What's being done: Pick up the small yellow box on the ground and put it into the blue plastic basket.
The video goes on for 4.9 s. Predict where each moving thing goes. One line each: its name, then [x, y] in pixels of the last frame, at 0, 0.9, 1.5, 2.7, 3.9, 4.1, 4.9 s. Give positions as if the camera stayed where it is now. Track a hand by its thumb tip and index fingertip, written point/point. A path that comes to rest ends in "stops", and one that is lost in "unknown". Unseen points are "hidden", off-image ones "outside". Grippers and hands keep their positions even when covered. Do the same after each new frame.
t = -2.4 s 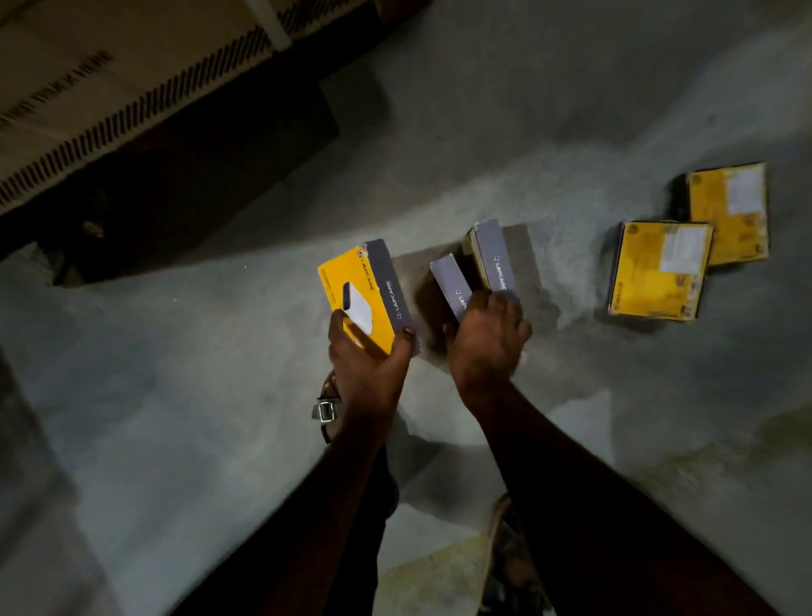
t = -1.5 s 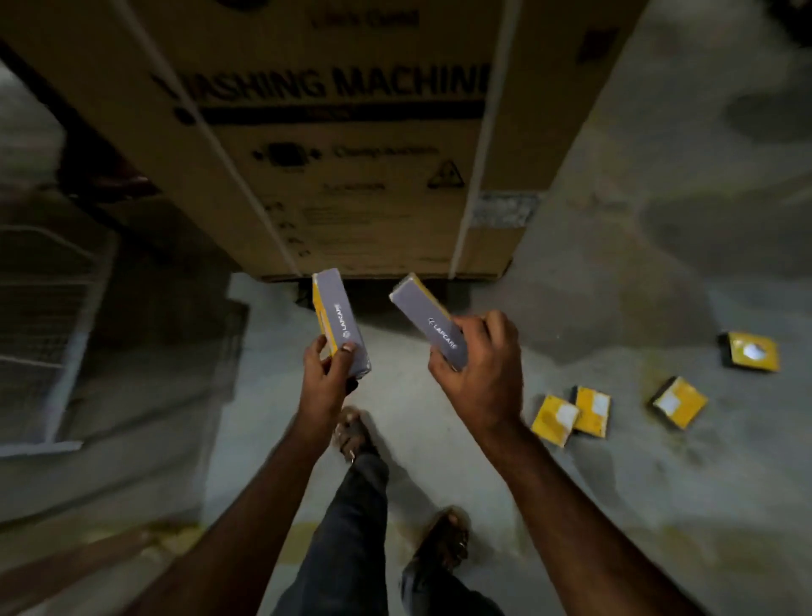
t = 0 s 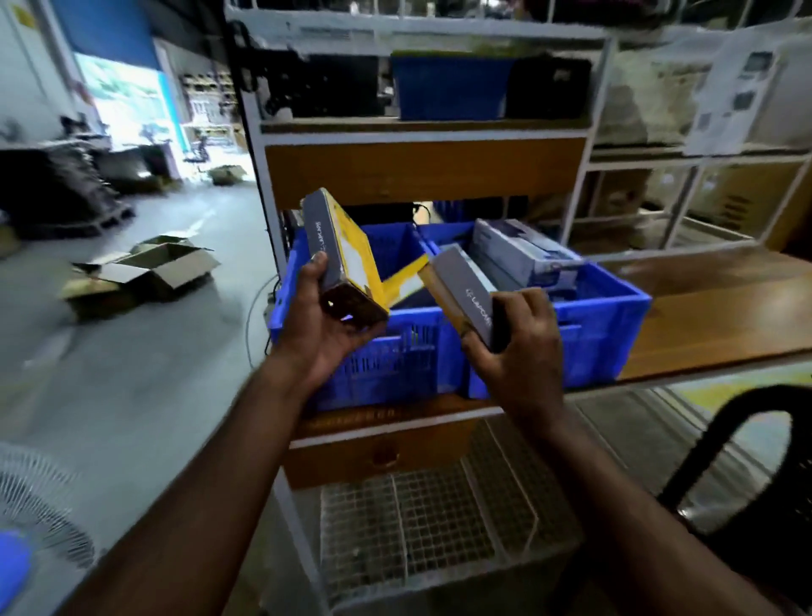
small yellow and grey box: [343, 258] [329, 277] [353, 290] hidden hidden hidden hidden
small yellow and grey box: [464, 296] [360, 258] [380, 275] hidden hidden hidden hidden
left hand: [330, 257]/[358, 278] [312, 255]/[314, 279] [346, 259]/[333, 257] outside unknown
right hand: [469, 329]/[487, 306] [377, 289]/[376, 255] [380, 267]/[380, 247] outside unknown

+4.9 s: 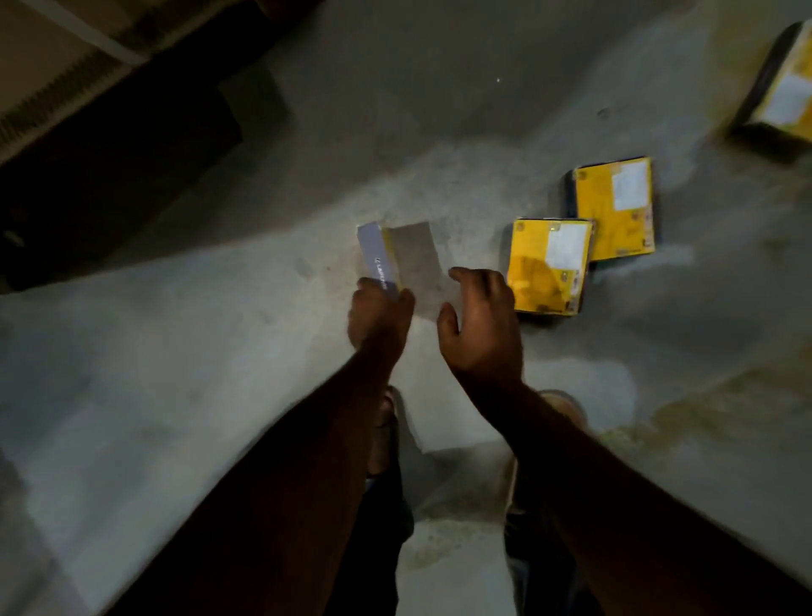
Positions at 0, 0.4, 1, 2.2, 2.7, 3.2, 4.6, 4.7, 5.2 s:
small yellow and grey box: [378, 259] [477, 263] [444, 280] hidden hidden hidden hidden hidden hidden
small yellow and grey box: [549, 265] [557, 260] [557, 250] hidden hidden hidden hidden hidden hidden
left hand: [412, 286]/[379, 292] [486, 287]/[459, 296] [454, 306]/[434, 328] unknown
right hand: [449, 307]/[454, 272] [553, 293]/[593, 274] [569, 275]/[585, 270] unknown

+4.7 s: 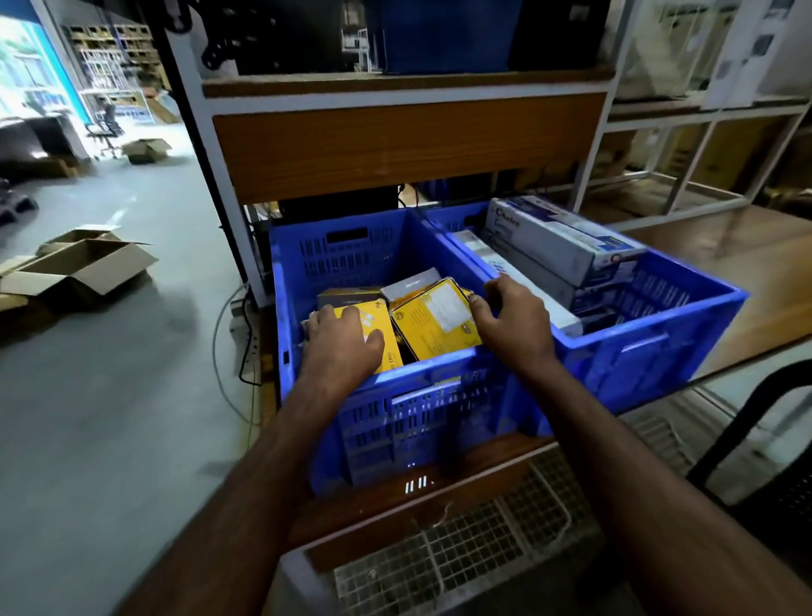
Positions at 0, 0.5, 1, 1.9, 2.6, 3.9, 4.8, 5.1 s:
left hand: [373, 329]/[349, 311] [489, 388]/[480, 374] outside unknown
right hand: [476, 296]/[487, 301] [601, 399]/[602, 350] outside unknown

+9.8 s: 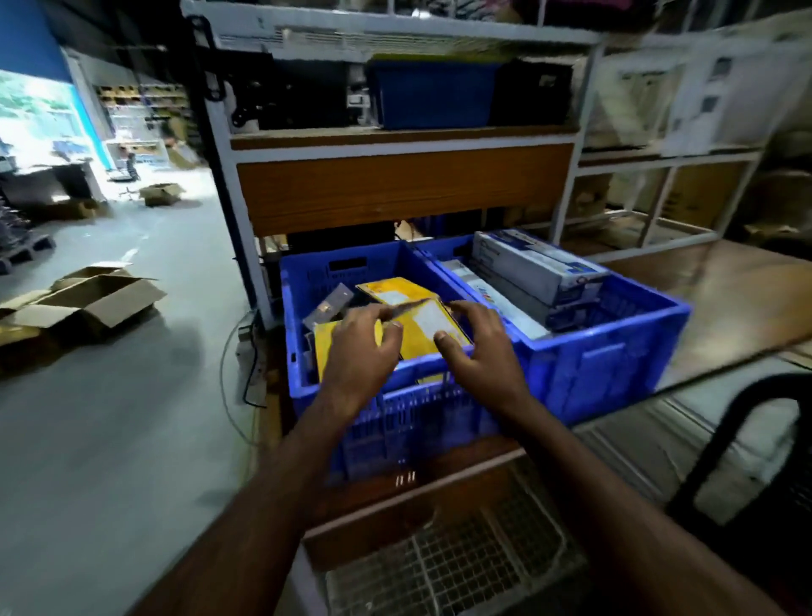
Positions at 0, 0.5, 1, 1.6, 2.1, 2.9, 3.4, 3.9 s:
left hand: [397, 323]/[395, 316] outside/[710, 593] unknown
right hand: [436, 334]/[447, 311] outside unknown

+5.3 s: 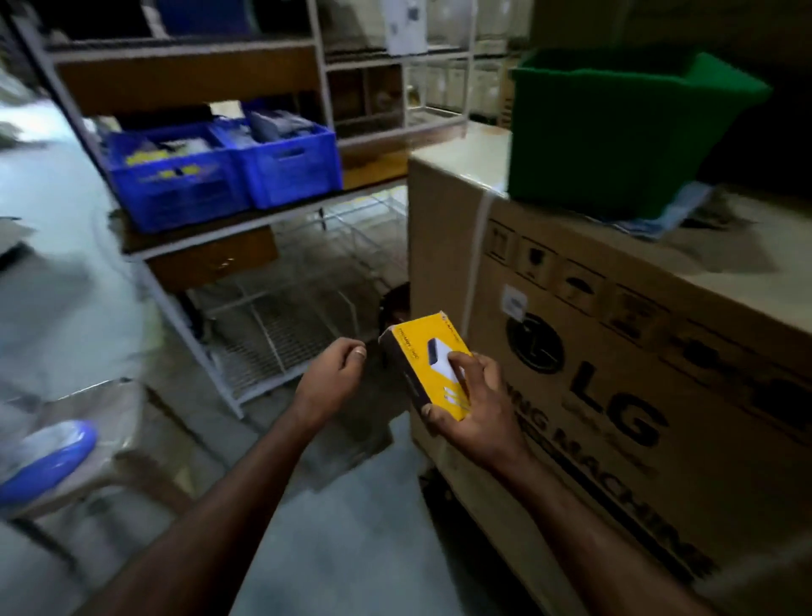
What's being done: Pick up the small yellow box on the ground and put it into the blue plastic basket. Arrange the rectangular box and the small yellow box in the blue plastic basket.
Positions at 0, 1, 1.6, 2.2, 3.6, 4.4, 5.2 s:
small yellow and grey box: [430, 365] [228, 158] [191, 121] [167, 126] [176, 127] stops
long white Viva box: hidden [244, 142] [244, 142] [244, 142] [244, 142] [249, 136] [255, 96]
left hand: [361, 351]/[367, 349] [204, 170]/[210, 170] [169, 133]/[175, 138] [155, 130]/[152, 134] [244, 117]/[247, 122] [229, 115]/[235, 120] [247, 99]/[242, 98]
right hand: [426, 410]/[448, 355] [227, 170]/[244, 157] [194, 125]/[200, 117] [170, 126]/[182, 120] [258, 116]/[258, 116] [239, 158]/[250, 149] [263, 86]/[253, 94]

